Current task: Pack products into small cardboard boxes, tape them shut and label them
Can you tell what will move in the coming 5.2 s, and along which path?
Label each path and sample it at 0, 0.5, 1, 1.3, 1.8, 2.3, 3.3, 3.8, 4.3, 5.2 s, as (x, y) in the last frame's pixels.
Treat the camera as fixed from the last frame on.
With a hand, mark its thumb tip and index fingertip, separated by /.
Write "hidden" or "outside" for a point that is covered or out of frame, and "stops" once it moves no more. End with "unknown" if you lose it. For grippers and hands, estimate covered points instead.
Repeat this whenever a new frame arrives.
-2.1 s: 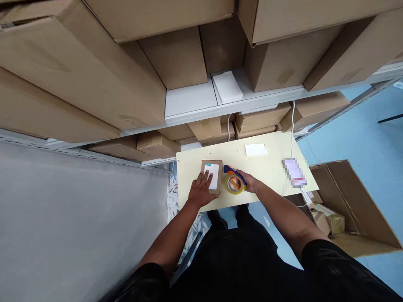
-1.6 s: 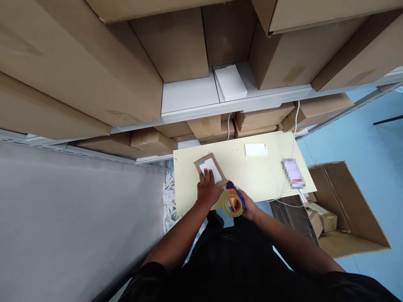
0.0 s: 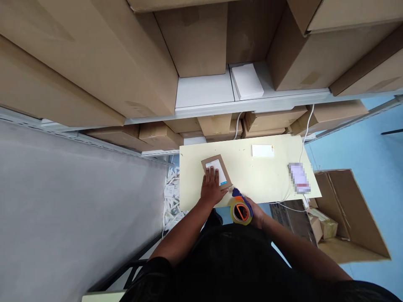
small brown cardboard box: (217, 173) (211, 174) (220, 179) (219, 175) (220, 174) (222, 173) (222, 177) (223, 177) (227, 174) (223, 186)
orange and blue tape dispenser: (241, 209) (241, 181) (240, 185) (239, 180) (234, 222) hidden (200, 90) (205, 88) stops
left hand: (229, 189)/(217, 169) (216, 189)/(217, 173) (220, 202)/(222, 180) (219, 196)/(221, 176) (220, 196)/(223, 177) (233, 193)/(224, 176) (209, 200)/(211, 186) (209, 187)/(207, 183) (211, 193)/(208, 177) (262, 155)/(262, 157)
right hand: (243, 194)/(235, 199) (242, 170)/(239, 176) (245, 174)/(239, 180) (243, 171)/(238, 178) (226, 205)/(228, 208) unknown

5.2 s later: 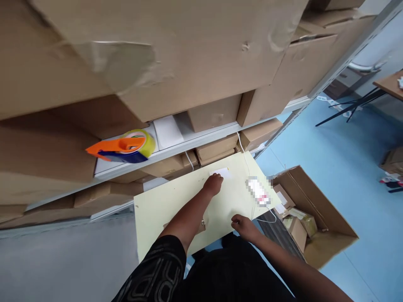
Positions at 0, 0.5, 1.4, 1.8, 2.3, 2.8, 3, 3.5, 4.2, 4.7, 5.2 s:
white adhesive label: (220, 174) (224, 172) (208, 178) (204, 181) (184, 196) (167, 223) (154, 243) (140, 274) (165, 257) (142, 273) (128, 283)
left hand: (220, 183)/(221, 184) (221, 178)/(222, 180) (203, 172)/(202, 175) (200, 178)/(200, 181) (177, 194)/(176, 200) (131, 253)/(135, 253) (110, 279)/(114, 279) outside outside (133, 298)/(136, 299) outside
right hand: (233, 224)/(231, 222) (235, 215)/(233, 215) (217, 181)/(213, 175) (214, 182)/(211, 173) (203, 195)/(201, 180) (160, 236)/(165, 234) (142, 263)/(151, 261) (129, 297)/(138, 296) (158, 273)/(165, 271) outside outside

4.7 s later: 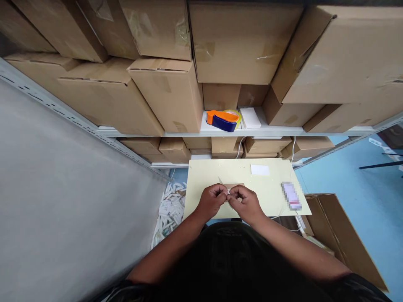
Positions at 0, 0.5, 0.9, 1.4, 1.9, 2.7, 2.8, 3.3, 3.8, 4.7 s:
white adhesive label: (225, 188) (213, 191) (215, 191) (219, 188) (219, 195) (199, 205) (199, 205) (212, 201) (221, 195) (231, 191)
label backing paper: hidden hidden hidden hidden hidden (182, 214) (164, 222) hidden hidden hidden
left hand: (227, 194)/(226, 196) (215, 200)/(216, 201) (213, 202)/(215, 203) (216, 202)/(218, 203) (216, 203)/(217, 205) (171, 224)/(170, 227) (163, 228)/(161, 233) (167, 216)/(167, 221) (222, 208)/(220, 206) (222, 193)/(220, 197)
right hand: (229, 197)/(230, 198) (220, 198)/(220, 201) (218, 202)/(215, 202) (222, 203)/(218, 200) (221, 203)/(217, 203) (216, 196)/(215, 200) (215, 196)/(214, 200) (222, 197)/(222, 201) (227, 197)/(227, 198) (243, 196)/(244, 201)

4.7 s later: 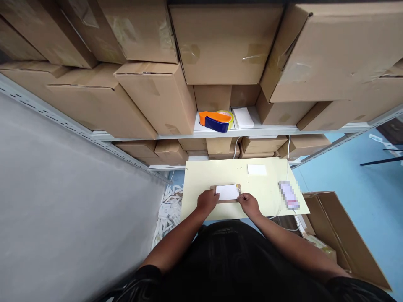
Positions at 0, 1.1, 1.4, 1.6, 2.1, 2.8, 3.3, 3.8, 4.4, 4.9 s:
small brown cardboard box: (226, 194) (225, 193) (225, 194) (225, 194) (224, 190) (300, 188) outside (363, 229) hidden hidden
white adhesive label: (227, 192) (226, 192) (225, 192) (225, 192) (225, 189) (305, 189) outside (363, 229) hidden hidden
left hand: (218, 194)/(215, 199) (213, 197)/(211, 191) (213, 198)/(212, 192) (213, 199)/(211, 192) (212, 197)/(210, 187) (283, 187)/(280, 174) (394, 216)/(387, 202) (357, 196)/(353, 192) (283, 190)/(278, 187) (241, 273)/(236, 262)
right hand: (238, 197)/(240, 201) (240, 195)/(240, 193) (240, 195)/(240, 194) (239, 196)/(239, 194) (241, 194)/(240, 192) (324, 205)/(317, 201) outside (396, 257)/(386, 255) unknown

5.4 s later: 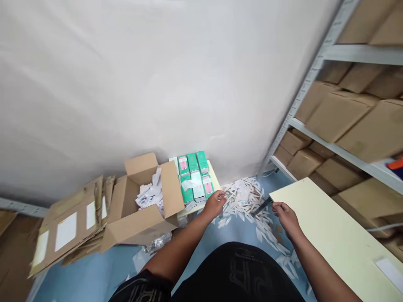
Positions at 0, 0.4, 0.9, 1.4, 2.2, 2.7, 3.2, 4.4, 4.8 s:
green product box: (198, 190) (198, 190) (198, 190) (196, 188) (199, 186) (198, 180) (201, 175) (238, 165) (310, 185)
white paper slips: (194, 181) (194, 181) (194, 181) (194, 181) (196, 180) (199, 176) (201, 172) stops
left hand: (226, 198)/(226, 195) (200, 187)/(199, 184) (171, 194)/(169, 192) (184, 182)/(184, 178) (183, 180)/(184, 179) (194, 182)/(194, 179) (209, 185)/(198, 180) (230, 169)/(232, 166) (301, 186)/(303, 183)
right hand: (275, 205)/(272, 206) (234, 180)/(233, 182) (203, 178)/(203, 180) (194, 191)/(197, 188) (198, 192)/(206, 178) (199, 182)/(201, 180) (201, 179)/(201, 178) (237, 178)/(240, 169) (297, 199)/(303, 193)

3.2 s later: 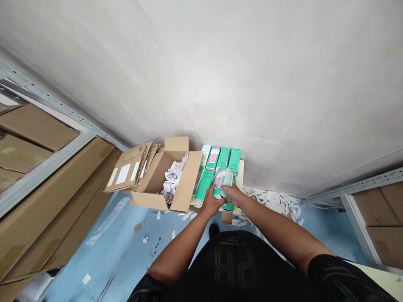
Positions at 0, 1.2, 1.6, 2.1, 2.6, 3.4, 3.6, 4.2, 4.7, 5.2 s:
green product box: (220, 184) (269, 207) outside outside outside outside outside outside outside outside
left hand: (225, 199)/(217, 185) (254, 205)/(261, 200) outside outside outside outside outside outside outside outside
right hand: (219, 187)/(221, 183) (261, 215)/(272, 206) outside outside outside outside outside outside outside outside

